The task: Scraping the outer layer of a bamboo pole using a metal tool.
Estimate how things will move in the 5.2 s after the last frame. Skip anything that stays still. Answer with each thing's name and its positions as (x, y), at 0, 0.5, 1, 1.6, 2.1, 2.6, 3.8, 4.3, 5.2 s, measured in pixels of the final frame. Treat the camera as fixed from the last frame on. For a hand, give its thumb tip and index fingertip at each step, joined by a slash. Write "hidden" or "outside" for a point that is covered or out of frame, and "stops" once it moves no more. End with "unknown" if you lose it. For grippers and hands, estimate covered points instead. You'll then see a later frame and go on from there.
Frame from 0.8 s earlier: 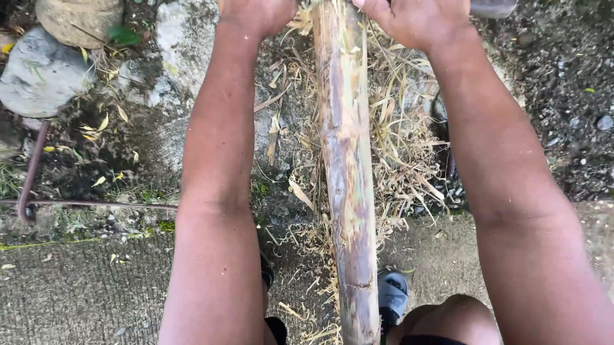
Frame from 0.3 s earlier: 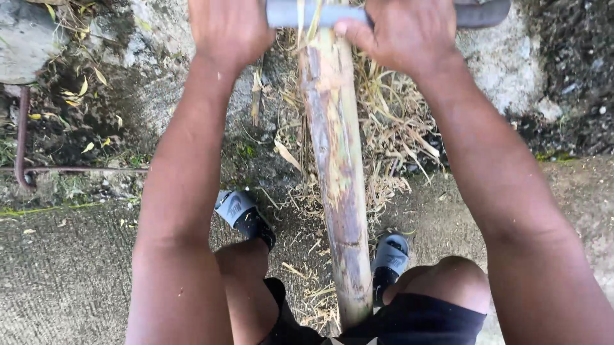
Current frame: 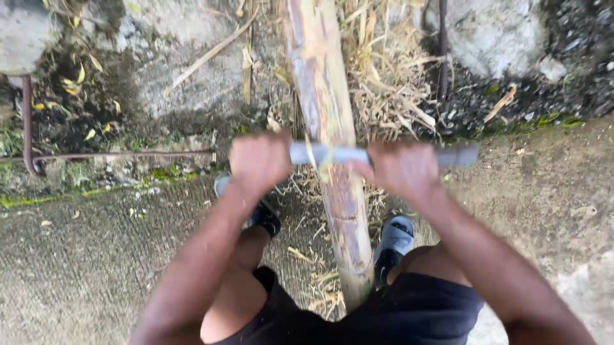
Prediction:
long metal blade with gray handle: (357, 155) (361, 164) (356, 184) (336, 84) (365, 125) (371, 139) (362, 122) (363, 132) (385, 205)
left hand: (282, 145)/(276, 138) (293, 170)/(290, 166) (293, 180)/(292, 178) (303, 90)/(270, 86) (336, 122)/(303, 121) (347, 130)/(318, 125) (343, 122)/(322, 105) (340, 136)/(312, 117) (362, 193)/(340, 186)
right hand: (346, 160)/(385, 157) (353, 179)/(390, 173) (355, 197)/(385, 183) (343, 86)/(373, 90) (378, 115)/(407, 129) (384, 132)/(405, 150) (378, 134)/(391, 157) (373, 144)/(388, 166) (395, 208)/(412, 222)

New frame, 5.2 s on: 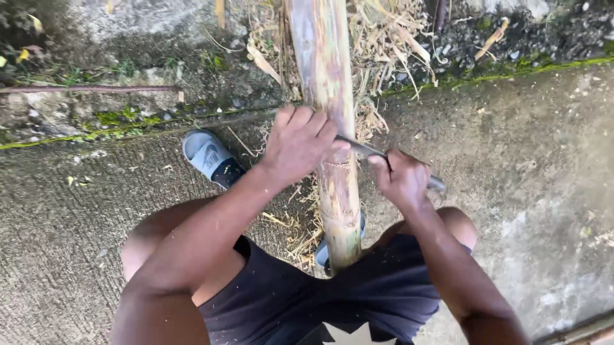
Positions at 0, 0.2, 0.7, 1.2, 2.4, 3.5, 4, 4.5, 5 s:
long metal blade with gray handle: (363, 149) (356, 86) (336, 93) (332, 109) (338, 149) (322, 119) (320, 102) (319, 91) (315, 107)
left hand: (341, 137)/(318, 129) (337, 94)/(296, 81) (312, 94)/(278, 82) (313, 110)/(277, 98) (320, 145)/(290, 127) (301, 125)/(272, 110) (299, 113)/(271, 96) (299, 86)/(264, 80) (287, 114)/(253, 101)
right hand: (372, 152)/(386, 166) (367, 101)/(383, 123) (345, 106)/(362, 126) (340, 117)/(357, 135) (341, 146)/(359, 160) (327, 124)/(345, 139) (331, 115)/(345, 132) (329, 101)/(346, 123) (318, 111)/(342, 125)

